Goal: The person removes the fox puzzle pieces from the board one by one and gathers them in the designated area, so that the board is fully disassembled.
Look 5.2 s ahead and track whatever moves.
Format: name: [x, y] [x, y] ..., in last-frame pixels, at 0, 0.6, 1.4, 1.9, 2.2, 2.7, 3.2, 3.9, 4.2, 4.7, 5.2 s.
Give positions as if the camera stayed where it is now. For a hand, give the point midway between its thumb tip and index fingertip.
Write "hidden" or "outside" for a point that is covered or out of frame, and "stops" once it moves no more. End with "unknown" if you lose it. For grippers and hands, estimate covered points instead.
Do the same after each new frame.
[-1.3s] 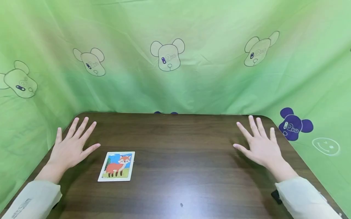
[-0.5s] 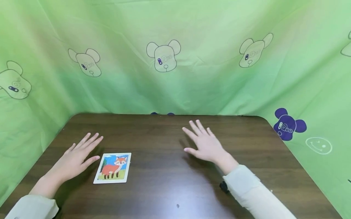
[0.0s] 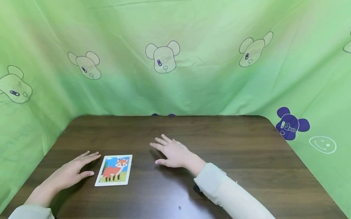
wooden fox puzzle board: [114, 170] [115, 171] [121, 170] [126, 170] [131, 170] [143, 171] [150, 171] [162, 171] [167, 171] [176, 173] [182, 176]
left hand: [107, 164] [113, 169] [119, 169] [124, 169] [130, 168] [140, 168] [147, 168] [159, 168] [164, 168] [173, 171] [178, 174]
right hand: [162, 153] [144, 164] [145, 166] [149, 166] [156, 166] [168, 166] [175, 166] [187, 168] [191, 169] [198, 172] [203, 175]

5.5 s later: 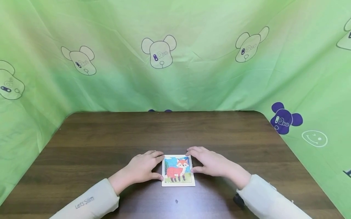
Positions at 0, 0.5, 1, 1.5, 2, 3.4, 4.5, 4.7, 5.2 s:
sky and treetop corner puzzle piece: [169, 161] [169, 161] [169, 161] [169, 161] [171, 160] [177, 161] [199, 156] stops
right hand: [198, 163] [182, 163] [178, 163] [178, 163] [178, 162] [187, 157] [207, 153] [208, 152] [209, 149]

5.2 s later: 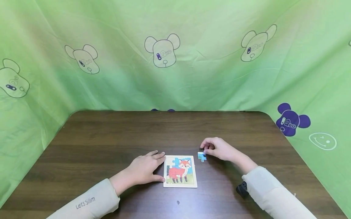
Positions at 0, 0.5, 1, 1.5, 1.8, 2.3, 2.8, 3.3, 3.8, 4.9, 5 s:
sky and fox ear puzzle piece: [179, 161] [179, 161] [179, 161] [177, 162] [178, 162] [178, 162] [178, 161] [178, 161] [179, 160] [192, 157] [196, 156]
right hand: [212, 150] [202, 151] [191, 157] [185, 161] [185, 164] [186, 164] [186, 162] [186, 160] [187, 158] [202, 155] [205, 155]

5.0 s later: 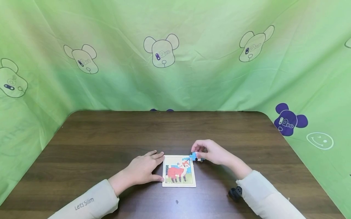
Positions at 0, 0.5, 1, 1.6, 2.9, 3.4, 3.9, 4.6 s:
sky and fox ear puzzle piece: [195, 156] [203, 155] [210, 154] [213, 154] hidden [214, 154] stops
right hand: [203, 154] [212, 153] [219, 152] [222, 152] [194, 164] [194, 165] [193, 162] [193, 159]

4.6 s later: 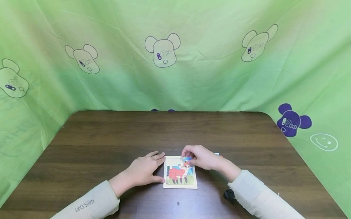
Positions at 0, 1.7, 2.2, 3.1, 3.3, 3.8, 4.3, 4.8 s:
fox head corner puzzle piece: [187, 161] [210, 157] [223, 156] [230, 156] stops
right hand: [195, 160] [218, 156] [230, 154] [237, 154] [239, 154] [231, 151] [207, 154] [193, 159]

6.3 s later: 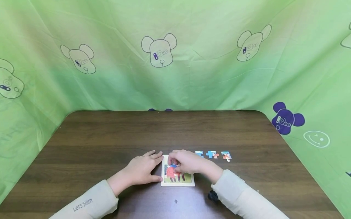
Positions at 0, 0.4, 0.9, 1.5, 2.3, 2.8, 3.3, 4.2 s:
fox rump and tree puzzle piece: [169, 170] [169, 170] [170, 169] [169, 170] [179, 167] [190, 165] [199, 166] [203, 167]
right hand: [182, 168] [181, 168] [181, 167] [181, 167] [190, 164] [202, 162] [209, 164] [212, 162]

